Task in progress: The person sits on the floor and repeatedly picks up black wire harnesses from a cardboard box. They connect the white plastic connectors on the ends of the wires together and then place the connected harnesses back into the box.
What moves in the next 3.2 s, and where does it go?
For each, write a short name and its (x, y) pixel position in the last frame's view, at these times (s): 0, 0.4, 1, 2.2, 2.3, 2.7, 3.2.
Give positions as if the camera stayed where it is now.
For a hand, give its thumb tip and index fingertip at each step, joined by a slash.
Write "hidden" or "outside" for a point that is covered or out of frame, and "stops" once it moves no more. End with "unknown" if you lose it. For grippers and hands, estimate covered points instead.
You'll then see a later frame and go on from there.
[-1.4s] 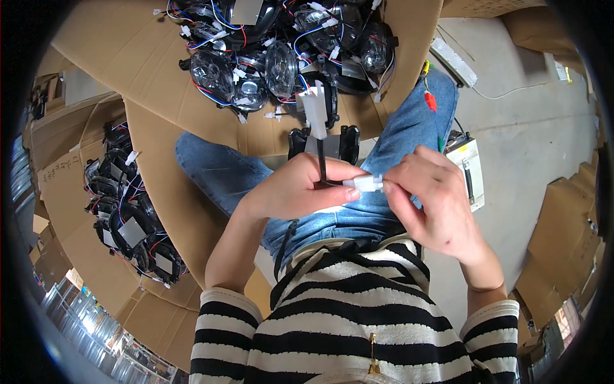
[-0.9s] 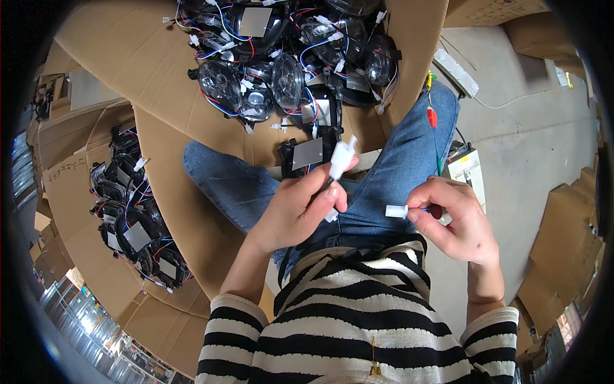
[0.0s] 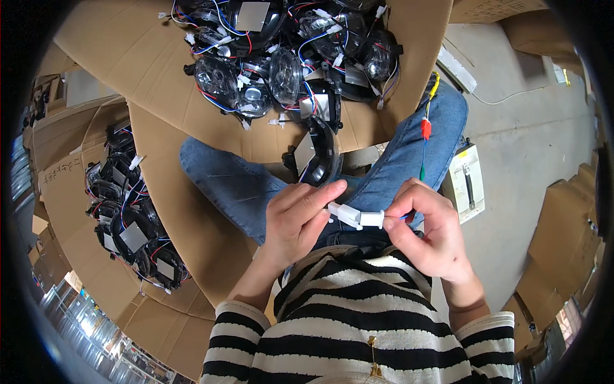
black headlamp with wire harness: (317, 154) (303, 153) (310, 170) hidden hidden hidden hidden
white test connector with lead: (372, 220) (372, 218) (381, 202) (364, 266) (361, 263) (354, 255) (357, 248)
black headlamp with wire harness: (284, 76) (284, 76) (284, 76) (284, 76) (284, 76) (284, 76) (250, 90)
left hand: (325, 211)/(340, 181) (318, 205)/(335, 178) (323, 209)/(340, 183) (316, 129)/(304, 118) (322, 123)/(310, 116) (310, 118)/(311, 114) (239, 130)/(266, 99)
right hand: (387, 223)/(392, 217) (393, 219)/(399, 215) (410, 204)/(414, 202) (374, 266)/(373, 262) (371, 263)/(370, 259) (366, 254)/(363, 250) (367, 247)/(365, 244)

